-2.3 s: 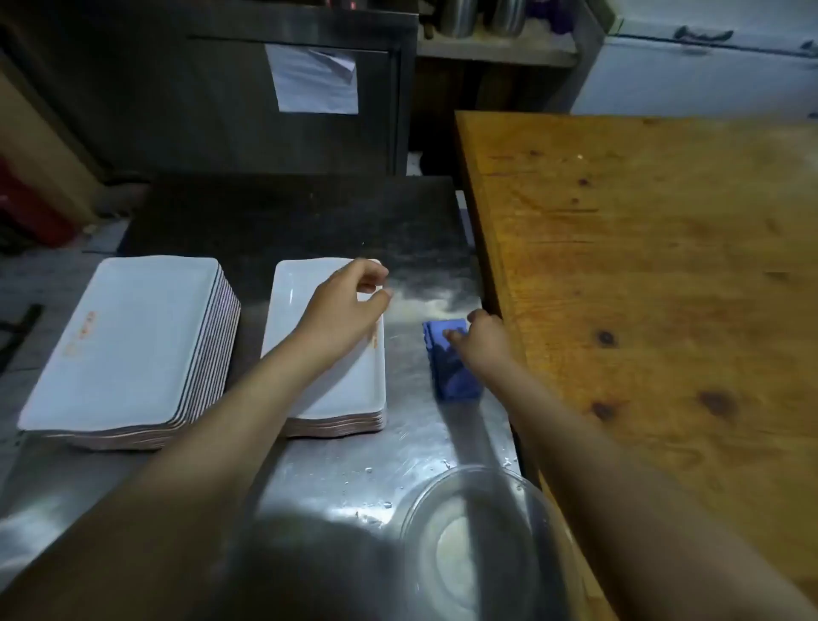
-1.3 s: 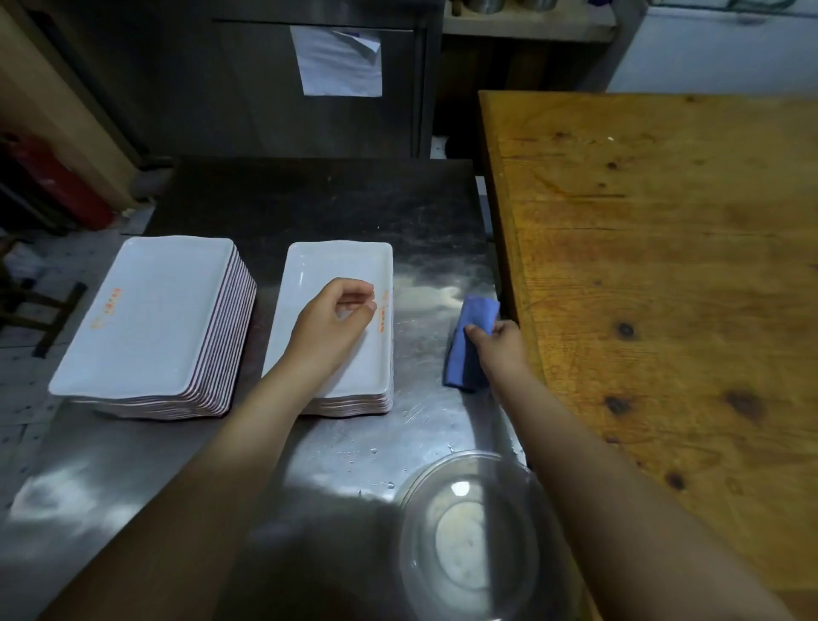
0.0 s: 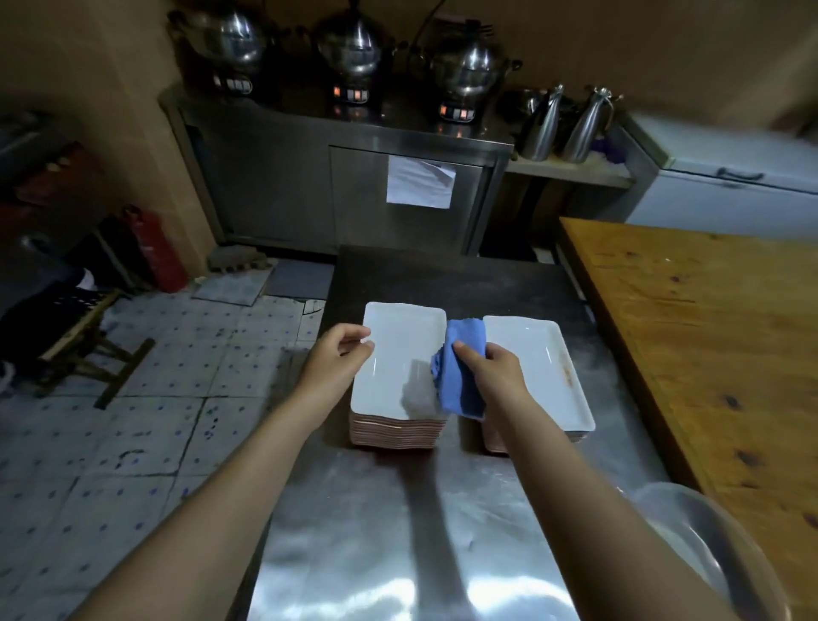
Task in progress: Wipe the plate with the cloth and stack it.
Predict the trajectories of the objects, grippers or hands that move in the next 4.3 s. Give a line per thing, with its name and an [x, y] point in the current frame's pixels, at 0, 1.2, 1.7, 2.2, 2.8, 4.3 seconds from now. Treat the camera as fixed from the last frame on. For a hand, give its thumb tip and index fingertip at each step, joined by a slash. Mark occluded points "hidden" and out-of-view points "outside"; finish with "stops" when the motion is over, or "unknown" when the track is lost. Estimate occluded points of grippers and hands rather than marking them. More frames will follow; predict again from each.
blue cloth: [460, 366] [463, 384] [474, 370] [427, 437] [331, 527] [372, 424]
white rectangular plate: [401, 360] [401, 355] [396, 371] [409, 409] [398, 439] [354, 465]
left hand: [369, 341]/[371, 330] [362, 347]/[366, 320] [367, 373]/[354, 339] [369, 406]/[392, 394] [295, 420]/[361, 429] [257, 446]/[286, 426]
right hand: [455, 340]/[460, 356] [462, 357]/[462, 369] [463, 344]/[471, 340] [404, 408]/[416, 395] [296, 506]/[289, 419] [361, 405]/[377, 340]

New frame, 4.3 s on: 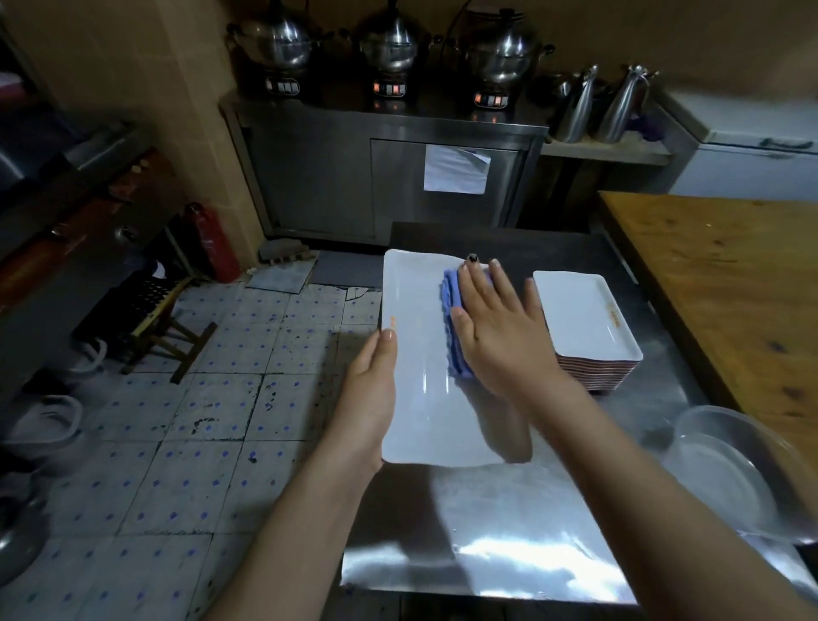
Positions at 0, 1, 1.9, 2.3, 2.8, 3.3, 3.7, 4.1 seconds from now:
blue cloth: [463, 323] [399, 339] [466, 362] [480, 377] [492, 361] [511, 396] [496, 418] [497, 436]
white rectangular plate: [447, 357] [447, 346] [449, 374] [442, 362] [441, 373] [437, 425] [443, 471] [449, 475]
left hand: [388, 323]/[401, 317] [382, 315]/[410, 318] [388, 341]/[402, 337] [388, 332]/[394, 325] [386, 345]/[393, 336] [388, 394]/[396, 395] [401, 444]/[407, 457] [410, 452]/[404, 465]
right hand: [456, 304]/[463, 259] [397, 330]/[404, 280] [467, 339]/[477, 297] [472, 365]/[514, 324] [494, 349]/[506, 338] [510, 377]/[508, 380] [493, 402]/[494, 403] [487, 417]/[491, 420]

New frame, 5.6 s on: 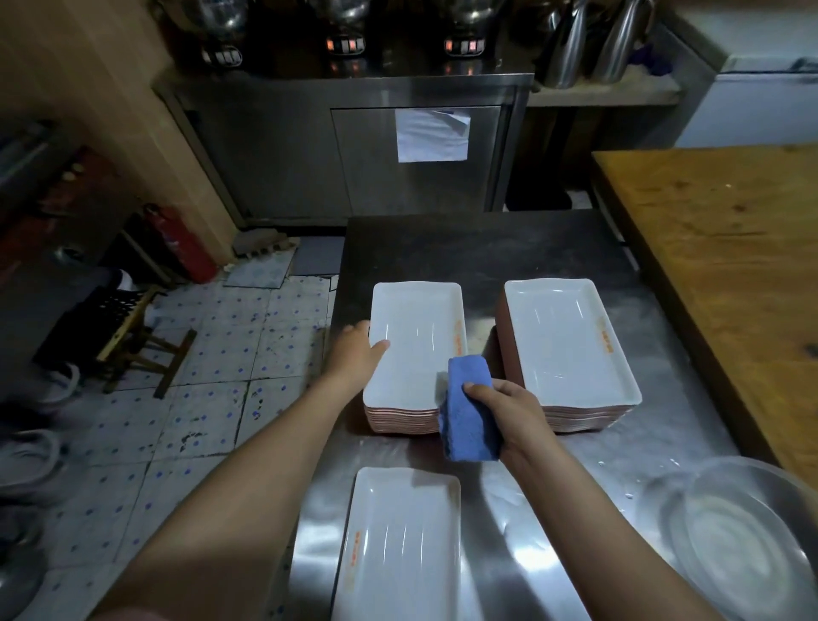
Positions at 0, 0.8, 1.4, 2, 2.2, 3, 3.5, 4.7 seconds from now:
blue cloth: [469, 408] [487, 394] [349, 494] [337, 426] [266, 570] [343, 484] [347, 546] [381, 598]
white rectangular plate: [417, 343] [380, 390] hidden hidden hidden hidden hidden outside
left hand: [384, 336]/[373, 325] [356, 330]/[352, 319] [310, 419]/[349, 421] [227, 464]/[271, 433] [219, 453]/[279, 458] [215, 471]/[258, 472] [225, 465]/[271, 465] [257, 512]/[299, 502]
right hand: [460, 386]/[465, 392] [481, 363]/[487, 367] [358, 463]/[368, 385] [328, 416]/[340, 338] [241, 566]/[242, 449] [337, 477]/[358, 392] [341, 534]/[350, 439] [379, 589]/[391, 501]

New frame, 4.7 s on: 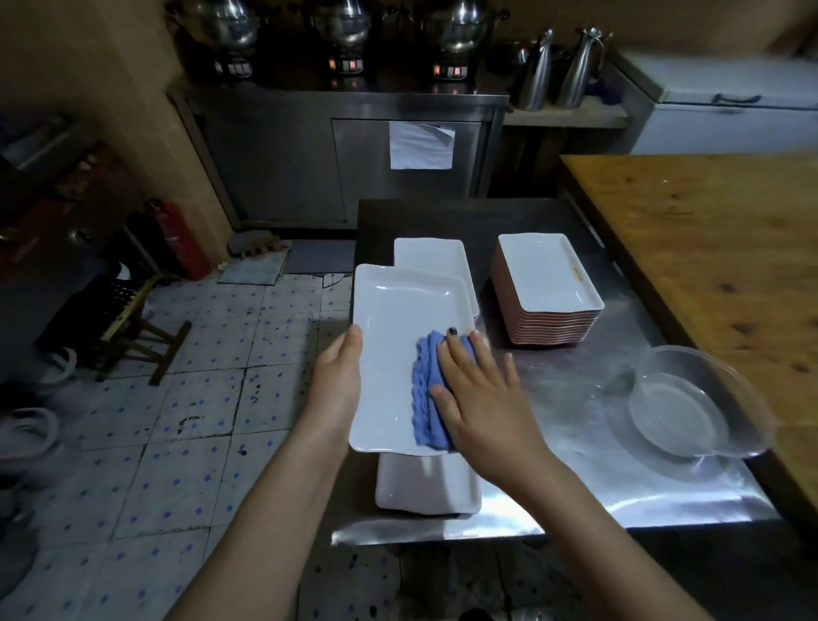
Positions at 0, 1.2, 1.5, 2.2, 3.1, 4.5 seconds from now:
blue cloth: [436, 389] [499, 404] [490, 414] [469, 408] [470, 320] [414, 320]
white rectangular plate: [413, 359] [423, 431] [419, 428] [430, 443] [432, 462] [432, 462]
white rectangular plate: [432, 259] [432, 259] [432, 259] [432, 259] [435, 254] [443, 281]
left hand: [355, 323]/[378, 327] [386, 405]/[397, 417] [391, 401]/[398, 415] [393, 419]/[378, 411] [392, 280]/[393, 291] [385, 296]/[402, 297]
right hand: [436, 378]/[440, 330] [496, 390]/[505, 376] [486, 400]/[496, 387] [466, 394]/[475, 384] [469, 305]/[476, 300] [408, 305]/[421, 272]

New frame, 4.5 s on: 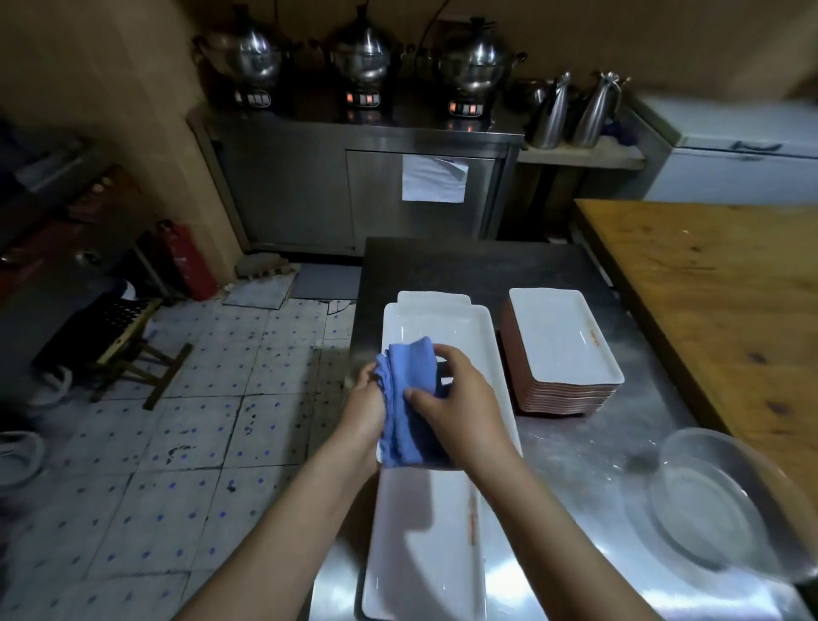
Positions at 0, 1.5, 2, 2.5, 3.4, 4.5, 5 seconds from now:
blue cloth: [412, 402] [427, 423] [426, 383] [452, 430] [457, 421] [495, 438] [487, 457]
white rectangular plate: [445, 383] [415, 414] [460, 447] [426, 410] [423, 420] [424, 512] [429, 520]
left hand: [381, 368]/[401, 370] [359, 381]/[385, 395] [394, 391]/[420, 392] [366, 374]/[394, 387] [365, 383]/[390, 395] [379, 475]/[388, 501] [379, 493]/[380, 517]
right hand: [405, 386]/[422, 345] [437, 420]/[442, 357] [427, 383]/[434, 327] [461, 425]/[461, 367] [454, 414]/[455, 373] [488, 432]/[534, 398] [480, 447]/[500, 420]

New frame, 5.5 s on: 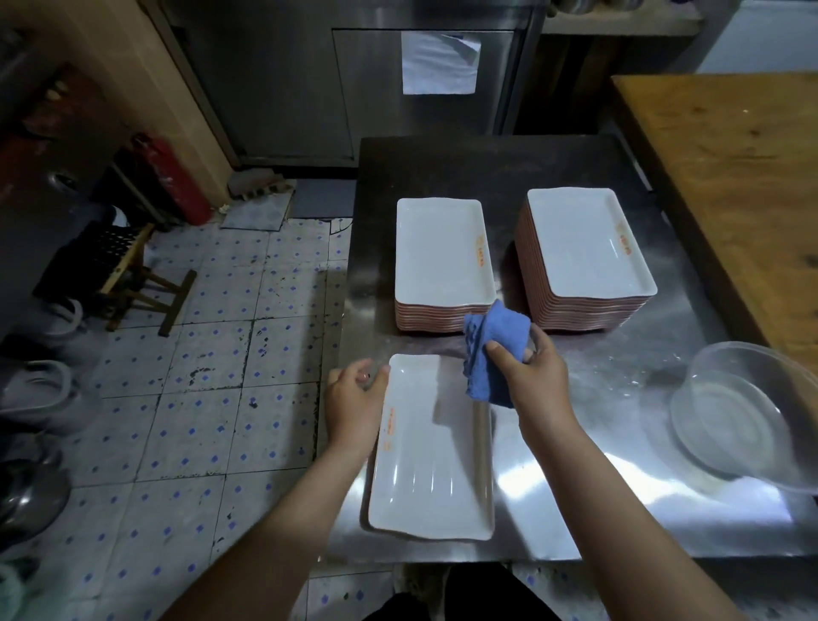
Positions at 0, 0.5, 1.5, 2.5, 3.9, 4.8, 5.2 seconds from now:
blue cloth: [495, 353] [501, 291] [455, 293] [437, 352] [394, 364] [439, 358] [450, 357]
white rectangular plate: [442, 251] [443, 248] [440, 285] [432, 356] [443, 310] [427, 331] [435, 345]
left hand: [382, 365]/[371, 362] [408, 248]/[390, 254] [394, 272]/[416, 283] [369, 303]/[404, 322] [351, 272]/[390, 283] [357, 290]/[389, 304] [363, 301]/[392, 313]
right hand: [489, 345]/[504, 320] [495, 280]/[507, 257] [453, 266]/[473, 228] [436, 351]/[442, 283] [397, 388]/[381, 302] [437, 377]/[434, 307] [443, 358]/[449, 299]

